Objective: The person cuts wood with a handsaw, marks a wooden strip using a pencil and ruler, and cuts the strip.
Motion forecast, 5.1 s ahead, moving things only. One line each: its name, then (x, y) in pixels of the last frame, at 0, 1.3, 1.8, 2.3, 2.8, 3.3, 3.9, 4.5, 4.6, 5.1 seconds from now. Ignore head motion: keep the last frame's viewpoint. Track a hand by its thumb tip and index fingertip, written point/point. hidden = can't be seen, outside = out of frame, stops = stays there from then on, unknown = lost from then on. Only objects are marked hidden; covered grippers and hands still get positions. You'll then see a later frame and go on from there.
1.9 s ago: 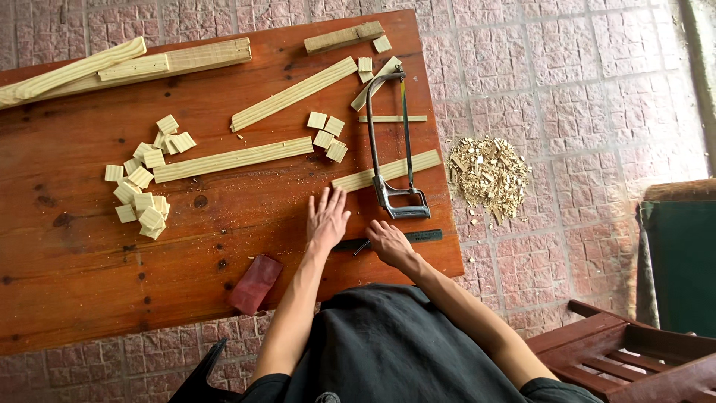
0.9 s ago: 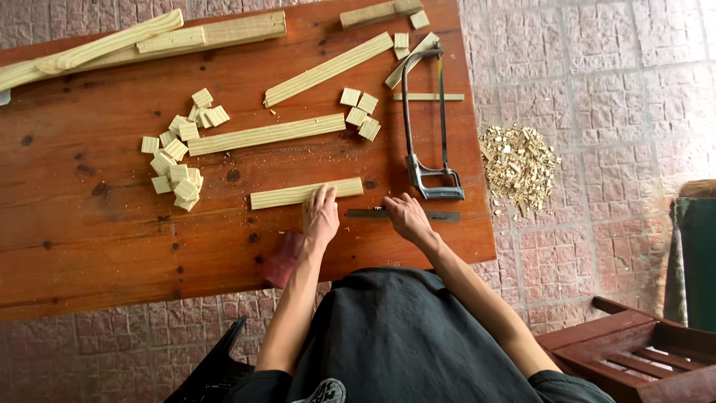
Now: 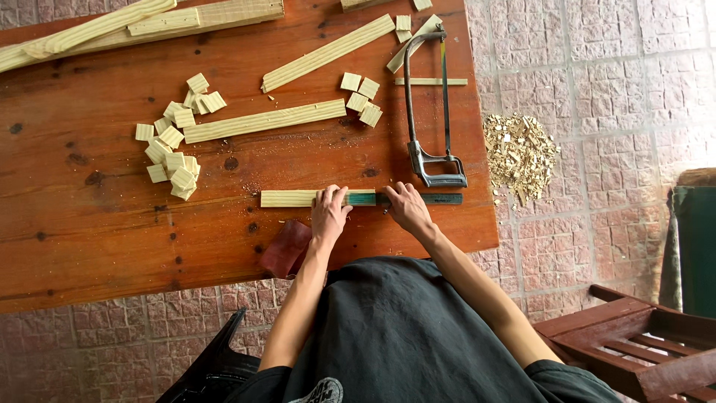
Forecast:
dark green ruler: (404, 199) (413, 201) (416, 202) stops
dark pencil: hidden (399, 217) (400, 218) (399, 220) (399, 223) (399, 223) (399, 221) (384, 193) stops
left hand: (350, 207)/(345, 189) (360, 201)/(346, 177) (362, 204)/(347, 178) stops
right hand: (392, 208)/(387, 194) (390, 209)/(392, 197) (391, 211)/(394, 198) (392, 212)/(394, 201) (392, 215)/(394, 204) (390, 214)/(394, 204) (391, 210)/(393, 202) (367, 199)/(371, 194) stops

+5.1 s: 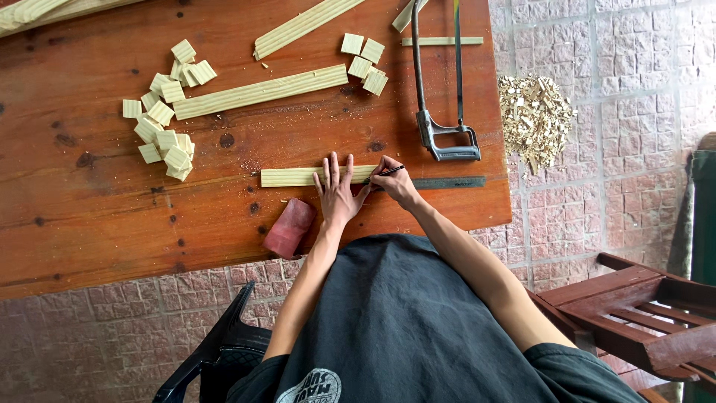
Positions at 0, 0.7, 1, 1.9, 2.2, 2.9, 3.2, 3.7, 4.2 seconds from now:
dark pencil: (387, 174) (386, 175) (387, 175) (404, 164) (402, 192) (404, 191) (403, 192) (403, 190) (391, 160)
right hand: (370, 179)/(373, 175) (370, 180)/(372, 176) (371, 179)/(374, 176) (383, 167)/(389, 161) (390, 190)/(393, 173) (393, 182)/(393, 171) (393, 182)/(392, 170) (392, 174)/(389, 169) (371, 165)/(374, 159)

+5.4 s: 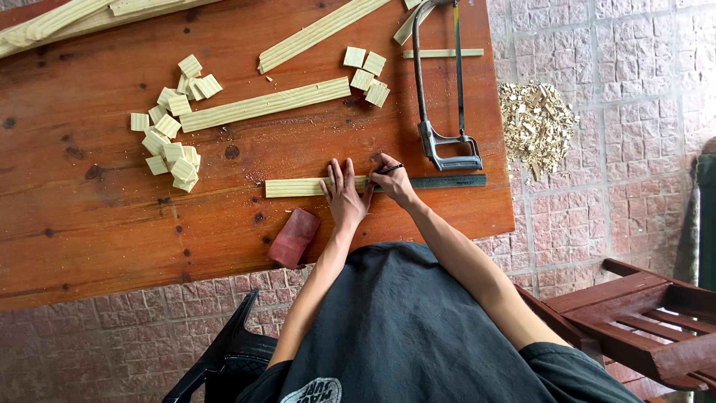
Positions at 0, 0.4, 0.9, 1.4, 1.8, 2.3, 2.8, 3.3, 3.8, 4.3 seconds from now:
pale wooden strip: (324, 187) (324, 187) (325, 187) (329, 188) (336, 181) (340, 179) (371, 172) (428, 156) (468, 131) (470, 122)
dark green ruler: (427, 182) (427, 181) (427, 182) (428, 187) (408, 206) stops
dark pencil: (388, 170) (387, 169) (389, 169) (407, 206) (393, 196) (377, 184) stops
metal hacksaw: (443, 87) (443, 87) (443, 87) (443, 87) (443, 87) (444, 90) (455, 93) (555, 84) (577, 82) (549, 82)
left hand: (375, 181)/(348, 159) (374, 182)/(347, 158) (374, 182)/(348, 159) (366, 185)/(350, 161) (359, 180)/(352, 160) (371, 175)/(366, 162) (403, 168)/(399, 159) (460, 152)/(456, 143) (500, 131)/(493, 103) (506, 118)/(492, 94)
right hand: (371, 174)/(372, 170) (371, 175)/(372, 172) (370, 173)/(371, 169) (405, 200)/(407, 185) (392, 203)/(391, 197) (432, 175)/(437, 157) (457, 165)/(461, 157) (559, 131)/(557, 155) (577, 133)/(574, 144) (553, 124)/(552, 136)

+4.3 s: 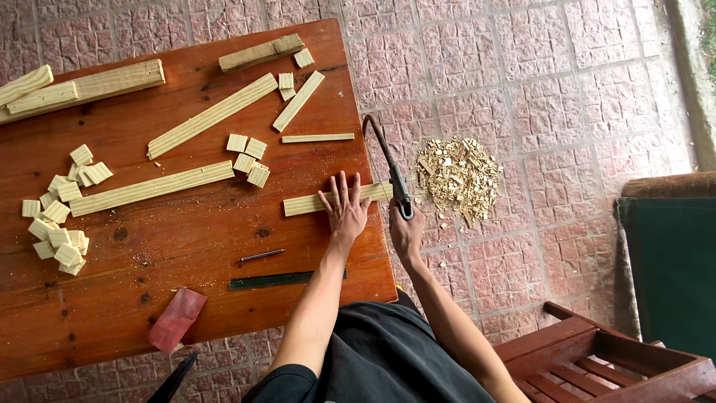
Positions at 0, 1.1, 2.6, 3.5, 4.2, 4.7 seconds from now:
metal hacksaw: (389, 168) (380, 146) (385, 149) (391, 160) (389, 161) (386, 155)
right hand: (395, 206)/(394, 217) (384, 171)/(386, 184) (385, 169)/(387, 179) (395, 187)/(394, 196) (392, 185)/(393, 193) (385, 168)/(386, 178)

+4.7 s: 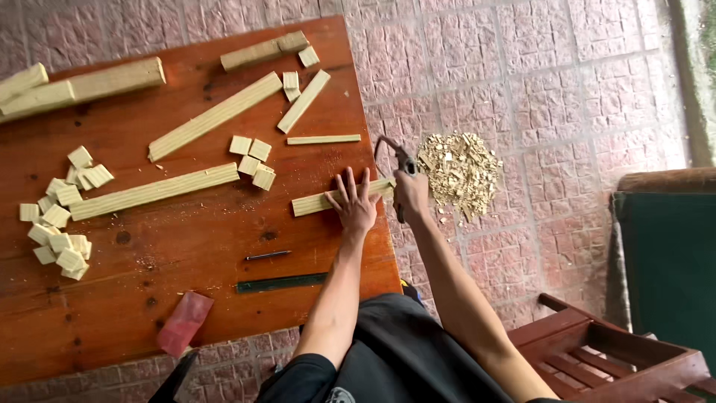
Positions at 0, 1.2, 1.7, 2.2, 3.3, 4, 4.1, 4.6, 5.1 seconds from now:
metal hacksaw: (398, 160) (395, 158) (403, 164) (413, 176) (396, 157) (399, 161) (406, 167) (400, 159) (406, 166)
right hand: (398, 175)/(399, 184) (394, 170)/(395, 181) (402, 187)/(404, 202) (413, 207)/(415, 218) (393, 174)/(396, 184) (399, 181)/(401, 193) (405, 188)/(405, 202) (397, 177)/(398, 188) (403, 192)/(405, 208)

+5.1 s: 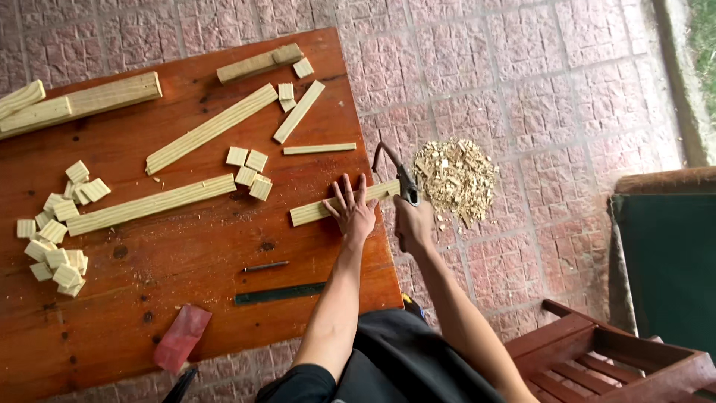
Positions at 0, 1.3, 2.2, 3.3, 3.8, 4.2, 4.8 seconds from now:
metal hacksaw: (399, 172) (405, 177) (404, 177) (400, 180) (401, 183) (406, 188) (404, 189)
left hand: (377, 198)/(364, 175) (378, 201)/(364, 177) (378, 202)/(364, 179) (377, 203)/(362, 181) (377, 206)/(364, 184) (379, 204)/(377, 191) (395, 197)/(394, 204)

